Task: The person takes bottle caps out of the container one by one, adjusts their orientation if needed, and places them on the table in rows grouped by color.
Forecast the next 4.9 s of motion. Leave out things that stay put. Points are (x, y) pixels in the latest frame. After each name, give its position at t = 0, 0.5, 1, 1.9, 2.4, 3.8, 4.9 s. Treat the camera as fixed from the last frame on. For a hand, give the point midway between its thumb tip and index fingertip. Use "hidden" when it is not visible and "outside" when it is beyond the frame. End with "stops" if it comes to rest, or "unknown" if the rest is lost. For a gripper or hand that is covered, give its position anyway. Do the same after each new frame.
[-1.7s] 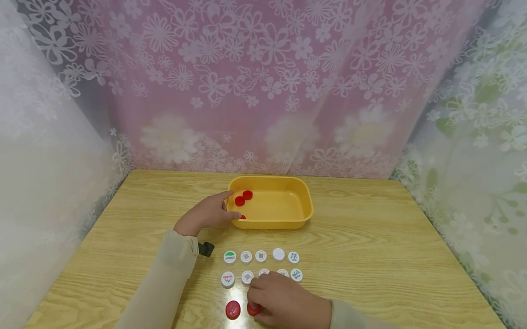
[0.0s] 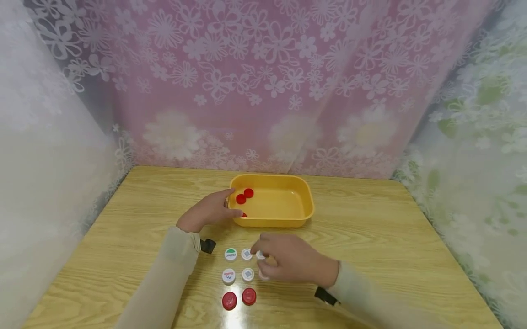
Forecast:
red bottle cap: (244, 216) (244, 216) (246, 215) (254, 212) (271, 298) stops
right hand: (261, 259) (244, 224) (246, 223) (255, 216) (271, 300) (276, 304) (261, 194)

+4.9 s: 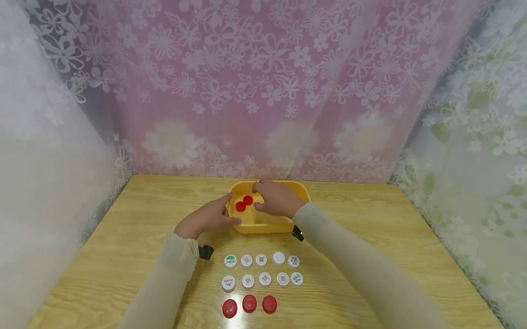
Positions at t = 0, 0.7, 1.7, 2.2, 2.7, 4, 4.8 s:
red bottle cap: (240, 207) (239, 205) (267, 209) (278, 237) (284, 266) (287, 295) (290, 297)
right hand: (259, 199) (248, 214) (268, 213) (279, 242) (284, 269) (295, 297) (293, 299)

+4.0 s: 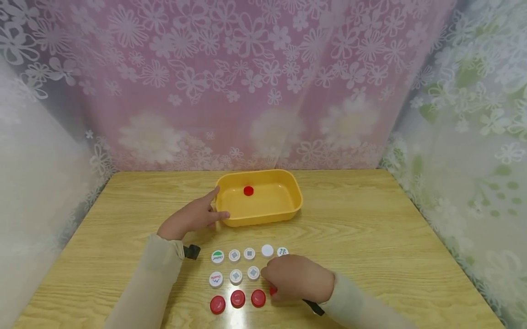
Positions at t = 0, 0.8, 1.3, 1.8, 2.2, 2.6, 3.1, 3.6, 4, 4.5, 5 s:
red bottle cap: (249, 191) (249, 191) (249, 191) (249, 191) (249, 191) (249, 191) (249, 191) (254, 207) (258, 220) (264, 237) hidden
right hand: (282, 292) (280, 294) (273, 296) (273, 300) (282, 298) (274, 294) (247, 195) (250, 194) (255, 199) (265, 236) (299, 288)

